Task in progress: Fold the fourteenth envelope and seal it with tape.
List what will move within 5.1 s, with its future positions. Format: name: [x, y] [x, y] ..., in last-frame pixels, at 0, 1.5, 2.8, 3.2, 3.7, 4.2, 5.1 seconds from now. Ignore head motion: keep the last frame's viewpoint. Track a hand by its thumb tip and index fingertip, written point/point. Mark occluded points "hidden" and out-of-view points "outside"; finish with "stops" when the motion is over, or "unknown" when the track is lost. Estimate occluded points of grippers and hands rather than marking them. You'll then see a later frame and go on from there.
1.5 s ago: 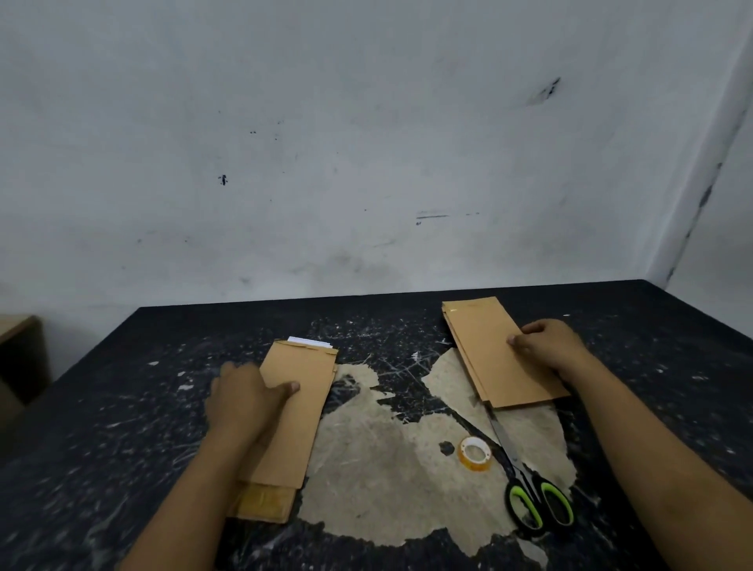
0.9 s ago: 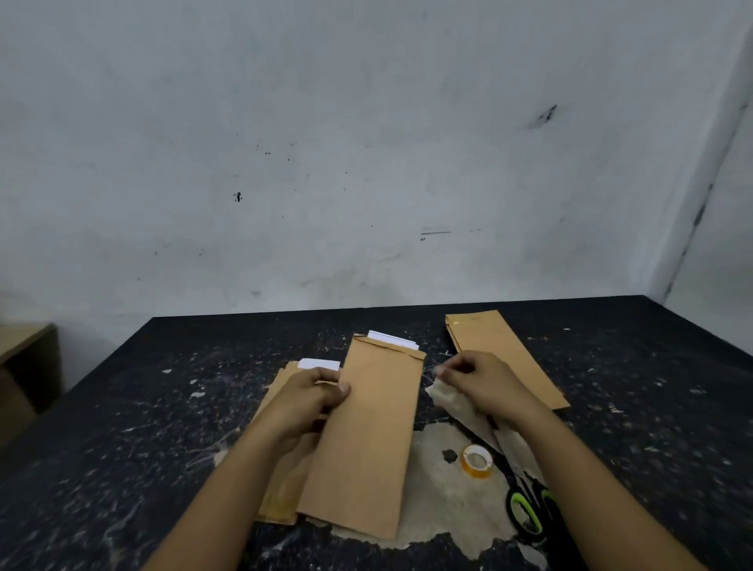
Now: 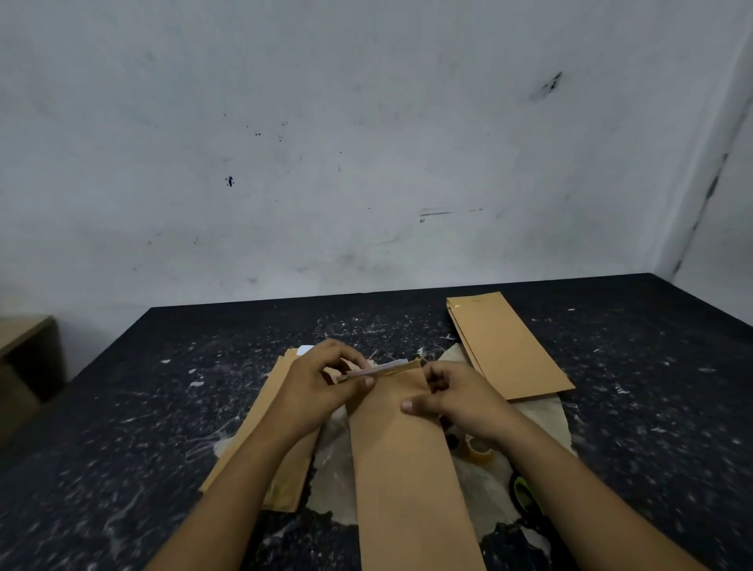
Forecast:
brown paper envelope: [407, 465] [413, 480] [420, 498] [417, 500] [418, 504] [414, 510] [427, 521]
left hand: [372, 381]/[368, 370] [373, 394]/[355, 417] [374, 415]/[379, 403] [374, 418]/[382, 404] [379, 418]/[388, 407] [375, 419]/[382, 413] [376, 433]/[384, 426]
right hand: [403, 408]/[405, 391] [397, 428]/[397, 395] [408, 404]/[406, 397] [409, 414]/[407, 403] [412, 410]/[404, 407] [409, 417]/[404, 409] [410, 427]/[405, 420]

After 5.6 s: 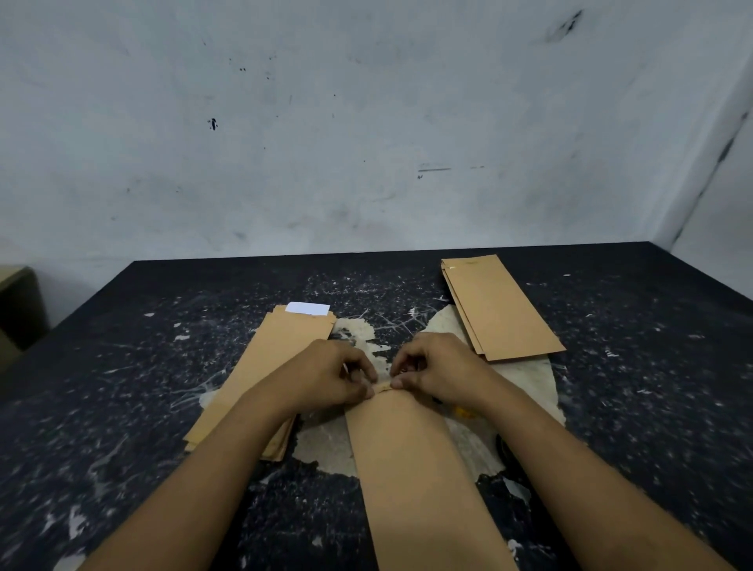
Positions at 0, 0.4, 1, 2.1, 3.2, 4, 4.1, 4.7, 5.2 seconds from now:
brown paper envelope: [419, 477] [406, 474] [404, 468] [389, 459] [398, 462] stops
small yellow tape roll: [467, 412] [467, 412] [467, 412] [467, 412] [471, 401] [409, 346] [408, 347] [371, 351] [377, 358]
left hand: [370, 389]/[377, 381] [375, 392]/[383, 380] [382, 382]/[380, 380] [355, 368]/[359, 346] [457, 405]/[472, 388] [397, 347]/[403, 350] [396, 348]/[403, 352] [386, 348]/[367, 365] [391, 357]/[403, 349]
right hand: [390, 383]/[391, 371] [395, 395]/[396, 378] [409, 384]/[403, 377] [425, 374]/[409, 365] [437, 340]/[438, 340] [418, 330]/[411, 334] [417, 336]/[412, 336] [442, 324]/[446, 330] [443, 333]/[445, 341]

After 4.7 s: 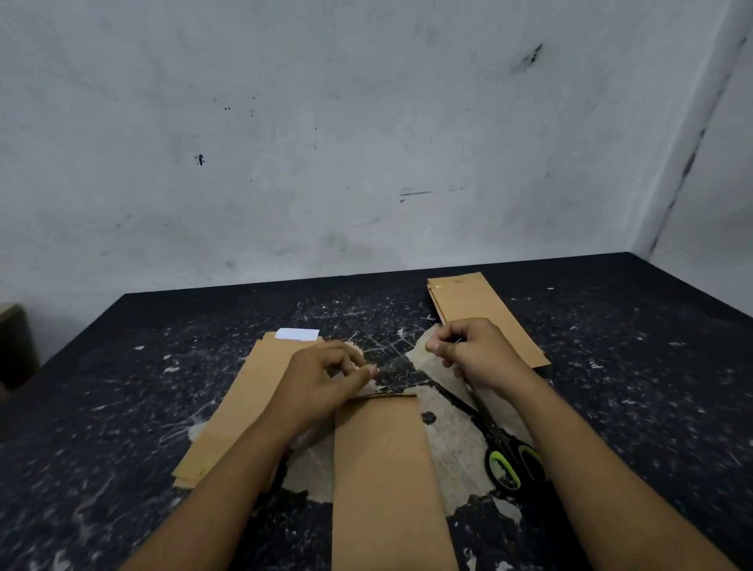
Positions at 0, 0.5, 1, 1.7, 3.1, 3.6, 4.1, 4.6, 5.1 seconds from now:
small yellow tape roll: [356, 376] [363, 382] [370, 398] [369, 430] [378, 423] [384, 430] [378, 432] [376, 431] [398, 424]
black and green scissors: [499, 441] [499, 441] [499, 441] [499, 441] [492, 458] [477, 455] [482, 449] [524, 467] [556, 488]
left hand: [372, 371]/[354, 390] [378, 381]/[389, 372] [381, 390]/[401, 390] [393, 411]/[409, 400] [388, 397]/[403, 375] [398, 407]/[408, 379] [394, 410]/[405, 372] [392, 406]/[403, 370] [410, 397]/[412, 360]
right hand: [427, 344]/[431, 351] [428, 353]/[431, 361] [433, 361]/[436, 365] [444, 382]/[451, 377] [519, 483]/[486, 452] [494, 473]/[469, 444] [503, 456]/[478, 438] [526, 476]/[530, 451] [443, 444]/[449, 414]

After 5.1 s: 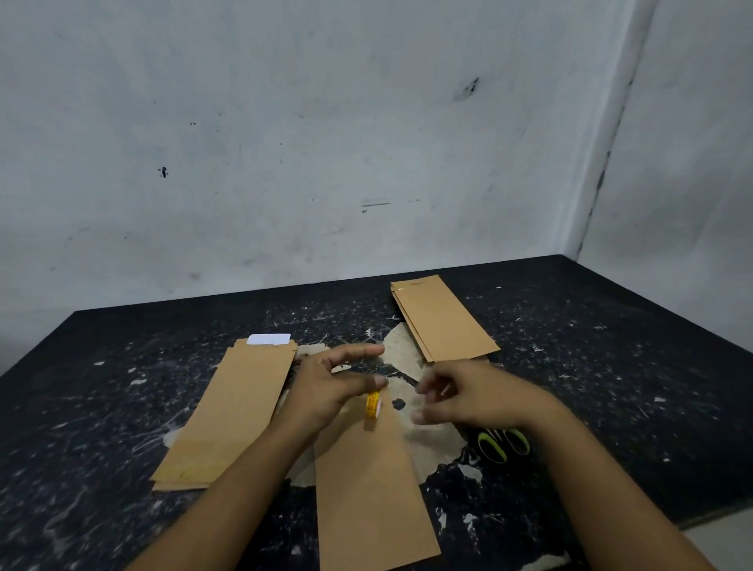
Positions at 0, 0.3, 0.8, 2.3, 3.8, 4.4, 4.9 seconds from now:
brown paper envelope: [368, 477] [368, 477] [368, 477] [368, 477] [367, 472] [368, 475] [368, 448]
small yellow tape roll: [373, 406] [379, 395] [396, 391] [433, 411] stops
left hand: [382, 381]/[382, 349] [385, 380]/[382, 347] [389, 382]/[377, 340] [336, 381]/[337, 376] [325, 400]/[318, 380] [333, 397]/[323, 388] [337, 373]/[333, 367]
right hand: [413, 419]/[417, 395] [372, 407]/[378, 393] [388, 405]/[390, 378] [364, 367]/[363, 368] [381, 381]/[379, 381] [373, 391]/[390, 371] [347, 375]/[355, 379]

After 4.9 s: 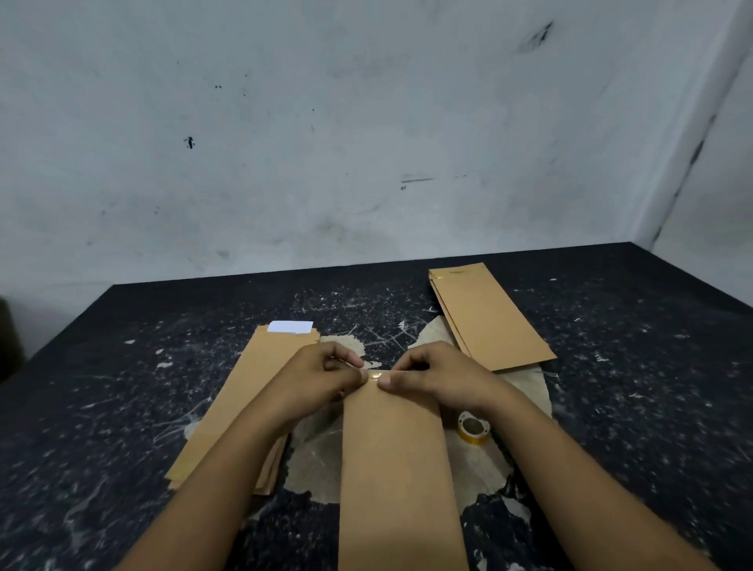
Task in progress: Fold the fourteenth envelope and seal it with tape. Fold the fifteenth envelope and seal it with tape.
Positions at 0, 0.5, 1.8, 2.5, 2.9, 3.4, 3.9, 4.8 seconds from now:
brown paper envelope: [398, 469] [418, 455] [471, 307] [486, 316] stops
brown paper envelope with glossy taped end: [248, 390] [248, 390] [248, 390] [248, 390] [246, 399] [299, 420] [361, 431] [316, 452]
left hand: [366, 375]/[362, 368] [368, 362]/[339, 339] [280, 345]/[269, 339] [281, 357]/[240, 347] [263, 357]/[241, 348] [322, 354]/[324, 358] [357, 375]/[358, 372] [344, 332]/[359, 342]
right hand: [376, 378]/[385, 382] [398, 358]/[423, 331] [485, 281]/[479, 278] [495, 297]/[508, 299] [478, 301]/[479, 298] [409, 363]/[411, 362] [409, 319]/[401, 327] [380, 372]/[380, 365]

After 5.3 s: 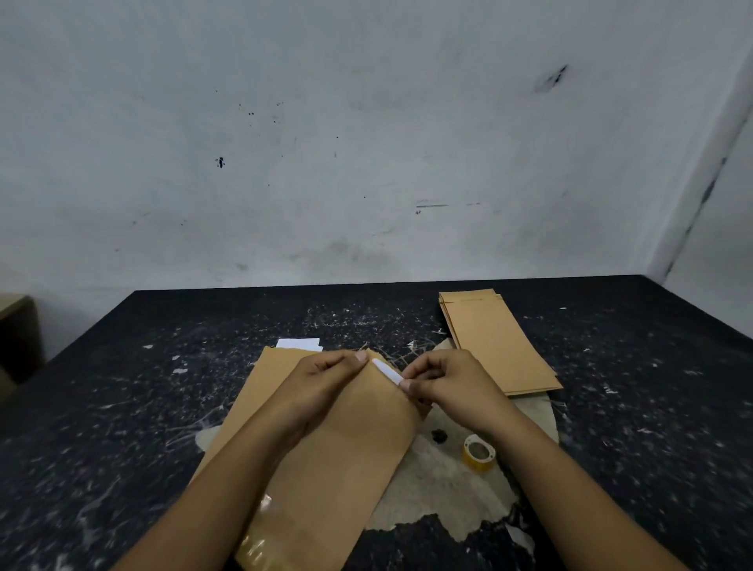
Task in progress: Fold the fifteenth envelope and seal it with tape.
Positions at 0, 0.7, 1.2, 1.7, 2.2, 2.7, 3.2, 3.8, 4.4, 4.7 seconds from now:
brown paper envelope with glossy taped end: [344, 463] [344, 465] [373, 468] [358, 473] [391, 473] [403, 481] [405, 486] [394, 505] stops
small yellow tape roll: [479, 452] [479, 452] [479, 452] [479, 452] [479, 452] [479, 452] [479, 452] [479, 452] [471, 441] [421, 400]
left hand: [364, 352]/[377, 364] [365, 355]/[377, 364] [381, 385]/[387, 375] [380, 381]/[382, 382] [356, 380]/[363, 375] [365, 398]/[364, 381] [373, 396]/[376, 386] [358, 407]/[372, 398] [471, 449]/[476, 436] [409, 396]/[419, 405]
right hand: [403, 385]/[402, 384] [383, 405]/[395, 406] [378, 406]/[393, 398] [389, 412]/[408, 423] [417, 380]/[408, 375] [416, 401]/[410, 384] [409, 402]/[407, 391] [440, 407]/[423, 389] [445, 367]/[441, 367] [426, 360]/[421, 393]

